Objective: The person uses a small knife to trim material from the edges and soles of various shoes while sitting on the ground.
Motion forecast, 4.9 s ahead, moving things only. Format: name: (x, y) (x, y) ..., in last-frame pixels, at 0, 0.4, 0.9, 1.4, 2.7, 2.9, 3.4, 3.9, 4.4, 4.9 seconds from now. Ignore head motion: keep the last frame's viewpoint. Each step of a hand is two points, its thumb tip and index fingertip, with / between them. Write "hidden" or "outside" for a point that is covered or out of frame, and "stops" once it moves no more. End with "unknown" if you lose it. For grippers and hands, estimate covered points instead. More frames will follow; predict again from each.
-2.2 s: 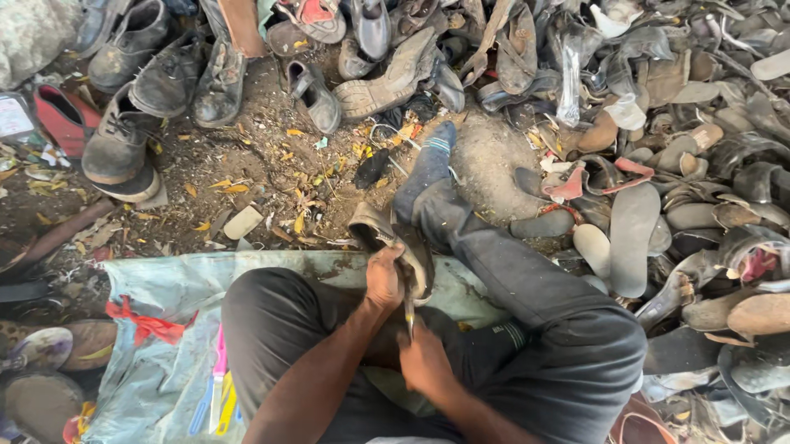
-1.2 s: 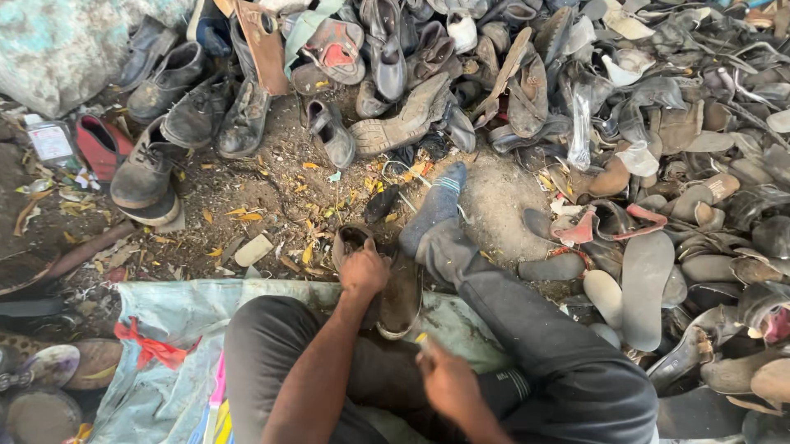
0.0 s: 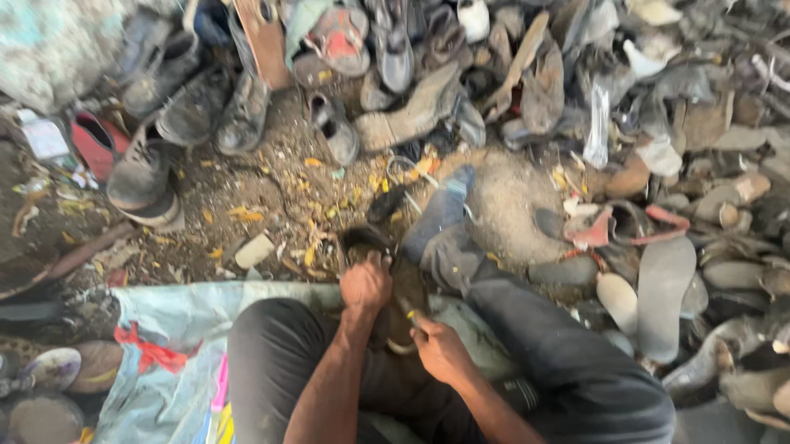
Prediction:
small knife with yellow band: (411, 314) (410, 296) (404, 302) (405, 310) (400, 313) (409, 325) (430, 340) (416, 331) (477, 358) (465, 376)
brown shoe upper: (364, 249) (359, 250) (354, 253) (347, 267) (347, 298) (344, 302) (342, 336) (339, 349) (350, 375) (385, 286)
brown shoe sole with white rim: (405, 311) (398, 314) (399, 314) (408, 297) (409, 289) (414, 291) (419, 298) (417, 295) (416, 321) (416, 321)
left hand: (386, 259)/(376, 261) (380, 259)/(372, 265) (377, 262)/(368, 268) (379, 267)/(365, 275) (382, 328)/(364, 311) (384, 333)/(369, 313) (400, 358)/(401, 345) (406, 371)/(407, 364) (397, 399)/(390, 382) (404, 301)/(391, 270)
right hand: (410, 328)/(409, 309) (412, 307)/(413, 291) (407, 315)/(406, 299) (413, 326)/(407, 311) (399, 319)/(395, 305) (418, 338)/(415, 328) (449, 357)/(438, 339) (448, 348)/(419, 326) (490, 378)/(479, 348) (476, 393)/(469, 377)

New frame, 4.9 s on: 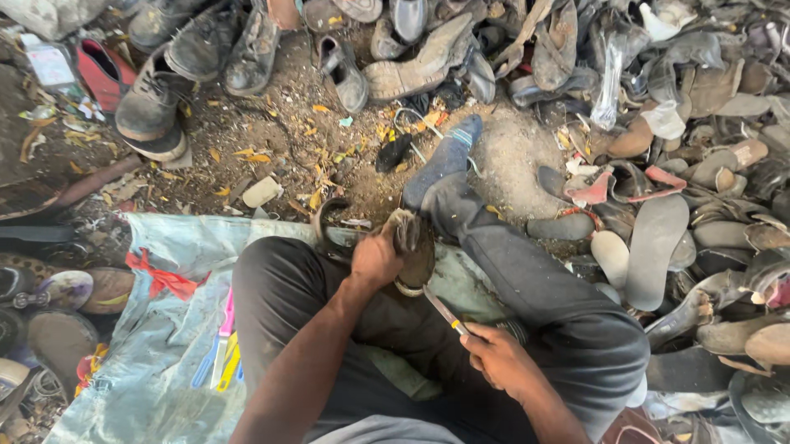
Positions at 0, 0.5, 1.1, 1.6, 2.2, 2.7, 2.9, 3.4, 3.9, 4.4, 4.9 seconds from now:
small knife with yellow band: (454, 323) (458, 317) (440, 293) (441, 292) (439, 282) (449, 268) (457, 274) (398, 255) (394, 262) (405, 224) (431, 221)
brown shoe upper: (383, 234) (389, 245) (383, 245) (369, 223) (449, 263) hidden hidden hidden hidden hidden hidden
brown shoe sole with white rim: (416, 263) (416, 263) (416, 263) (416, 263) (400, 245) (392, 236) (335, 238) hidden hidden hidden hidden
small dark strap shoe: (343, 74) (343, 74) (343, 74) (343, 74) (343, 74) (343, 74) (343, 74) (343, 74) (331, 54) (363, 176) (365, 209)
left hand: (401, 251)/(390, 220) (396, 268)/(400, 236) (400, 267)/(392, 236) (378, 235)/(369, 217) (444, 250)/(426, 221) (372, 239)/(367, 244) (290, 244)/(310, 241) (183, 182)/(181, 171) (328, 96)/(328, 93) (370, 198)/(358, 187) (363, 219)/(370, 210)
right hand: (463, 338)/(458, 325) (465, 329)/(458, 322) (451, 310)/(443, 295) (444, 308)/(446, 301) (445, 297)/(445, 281) (451, 292)/(454, 275) (457, 294)/(459, 277) (403, 278)/(409, 259) (400, 278)/(406, 258) (405, 248)/(412, 228) (423, 243)/(438, 223)

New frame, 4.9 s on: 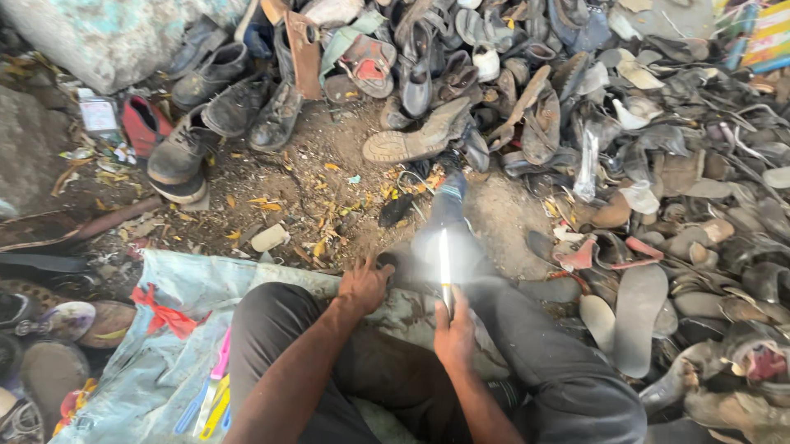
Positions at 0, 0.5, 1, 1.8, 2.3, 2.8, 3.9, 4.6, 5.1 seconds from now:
small knife with yellow band: (446, 284) (423, 296) (415, 292) (410, 289) (405, 288) (395, 313) (388, 306) (394, 325) (425, 319)
small dark strap shoe: (393, 268) (391, 256) (395, 249) (399, 255) (395, 252) (397, 257) (400, 264) (401, 271) (429, 273)
left hand: (383, 278)/(389, 270) (395, 275)/(394, 267) (395, 275)/(394, 271) (397, 273)/(393, 268) (393, 268)/(392, 266) (392, 269)/(386, 244) (401, 267)/(402, 261) (392, 275)/(388, 270) (421, 293)/(419, 287)
right hand: (438, 304)/(452, 286) (424, 316)/(429, 294) (417, 315)/(421, 289) (420, 319)/(417, 288) (406, 307)/(403, 313) (393, 322)/(391, 320) (380, 325)/(378, 328) (388, 344)/(385, 344) (418, 334)/(415, 333)

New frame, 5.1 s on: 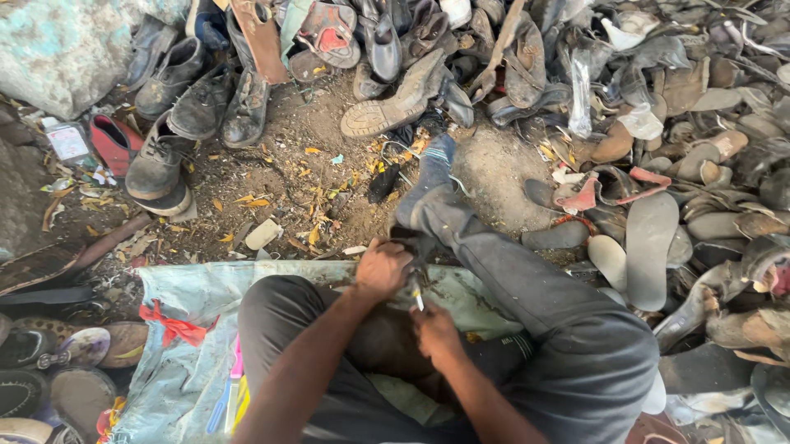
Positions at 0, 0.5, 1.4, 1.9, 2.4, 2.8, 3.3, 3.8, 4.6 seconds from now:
small knife with yellow band: (417, 294) (416, 322) (420, 309) (417, 300) (427, 298) (424, 285) (413, 270) (409, 285) (396, 300)
small dark strap shoe: (409, 253) (410, 259) (412, 255) (417, 258) (425, 261) (409, 264) (392, 253) (393, 249) (381, 248)
left hand: (408, 269)/(406, 263) (418, 259)/(409, 252) (416, 243)/(416, 244) (422, 248)/(418, 254) (416, 277)/(419, 272) (415, 265)/(407, 264) (400, 251)/(392, 251) (392, 245)/(391, 244) (381, 238)/(380, 243)
right hand: (412, 310)/(409, 309) (413, 333)/(417, 323) (412, 319)/(419, 305) (410, 311)/(412, 304) (421, 312)/(420, 303) (427, 301)/(427, 288) (414, 289)/(418, 280) (409, 309)/(414, 290) (402, 327)/(401, 300)

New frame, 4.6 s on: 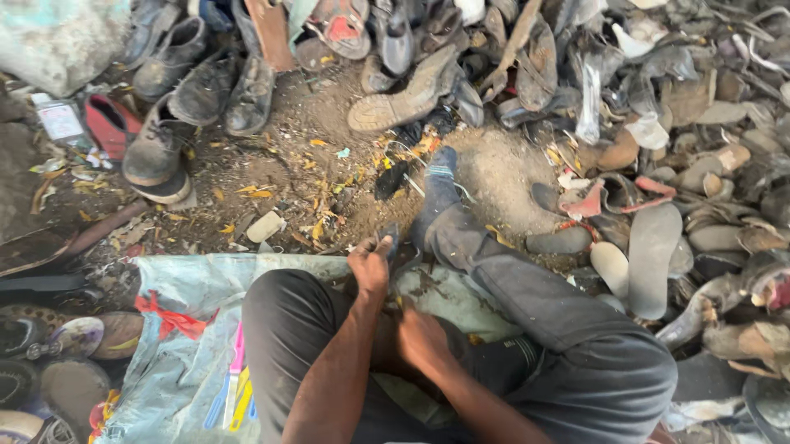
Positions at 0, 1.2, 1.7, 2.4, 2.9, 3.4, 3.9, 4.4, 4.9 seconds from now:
small knife with yellow band: (400, 300) (421, 294) (413, 282) (408, 313) (397, 309) (400, 272) (397, 275) (412, 292) (453, 327)
small dark strap shoe: (386, 247) (399, 239) (390, 239) (394, 245) (398, 240) (370, 244) (368, 245) (369, 271) (363, 291)
left hand: (386, 236)/(385, 242) (411, 268)/(404, 266) (408, 258)/(400, 255) (409, 254)/(409, 260) (391, 248)/(394, 252) (375, 262)/(362, 262) (370, 263)/(360, 267) (377, 282)/(370, 276) (374, 305)/(367, 293)
right hand: (404, 327)/(405, 300) (417, 304)/(420, 281) (412, 290)/(414, 287) (403, 322)/(407, 311) (388, 325)/(395, 313) (402, 280)/(403, 262) (404, 285)/(404, 284) (416, 301)/(418, 301) (465, 336)/(453, 318)

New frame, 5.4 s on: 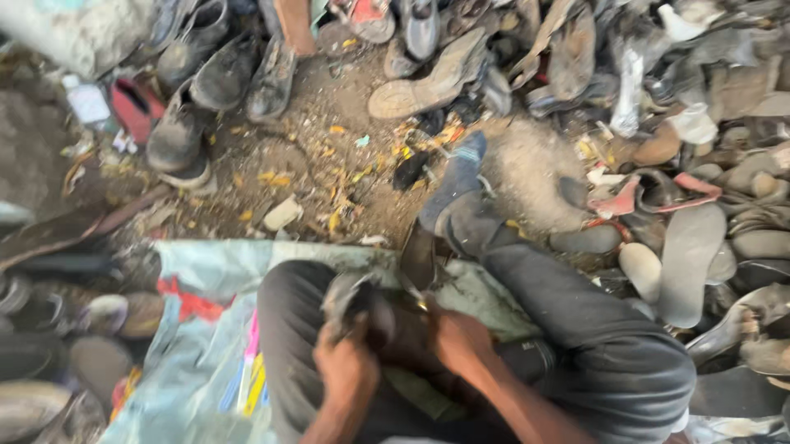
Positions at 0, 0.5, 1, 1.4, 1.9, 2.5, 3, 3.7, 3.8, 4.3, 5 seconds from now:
small knife with yellow band: (421, 303) (443, 309) (434, 288) (464, 273) (461, 274) (449, 275) (406, 258) (415, 279) (417, 276) (420, 285) (424, 285)
small dark strap shoe: (354, 308) (395, 240) (391, 243) (351, 234) (555, 267) hidden hidden hidden hidden hidden hidden
small black shoe sole: (418, 257) (418, 257) (418, 257) (418, 257) (418, 257) (388, 249) hidden hidden hidden hidden hidden
dusty grey-brown lace-up shoe: (176, 133) (176, 133) (176, 133) (176, 133) (176, 133) (176, 133) (176, 133) (234, 75) (310, 83) (375, 110) (375, 110)
dusty black lace-up shoe: (226, 74) (226, 74) (226, 74) (226, 74) (226, 74) (226, 74) (226, 74) (250, 47) (272, 57) (337, 98) (337, 98)
red and black sneaker: (142, 118) (142, 118) (142, 118) (142, 118) (142, 118) (142, 118) (142, 118) (142, 118) (142, 118) (136, 106) (398, 135)
left hand: (359, 316)/(348, 299) (412, 252)/(391, 237) (396, 261)/(386, 242) (359, 251)/(353, 247) (564, 304)/(543, 248) (363, 263)/(375, 257) (172, 209)/(166, 212) (270, 139)/(205, 120) (315, 149)/(298, 133) (196, 140)/(129, 126) (322, 108)/(302, 95)
right hand: (427, 318)/(427, 299) (446, 318)/(439, 309) (442, 299)/(433, 282) (465, 288)/(460, 274) (461, 290)/(456, 280) (450, 295)/(448, 280) (410, 273)/(415, 249) (414, 276)/(424, 257) (413, 277)/(422, 258) (406, 278)/(413, 259) (411, 281)/(419, 261)

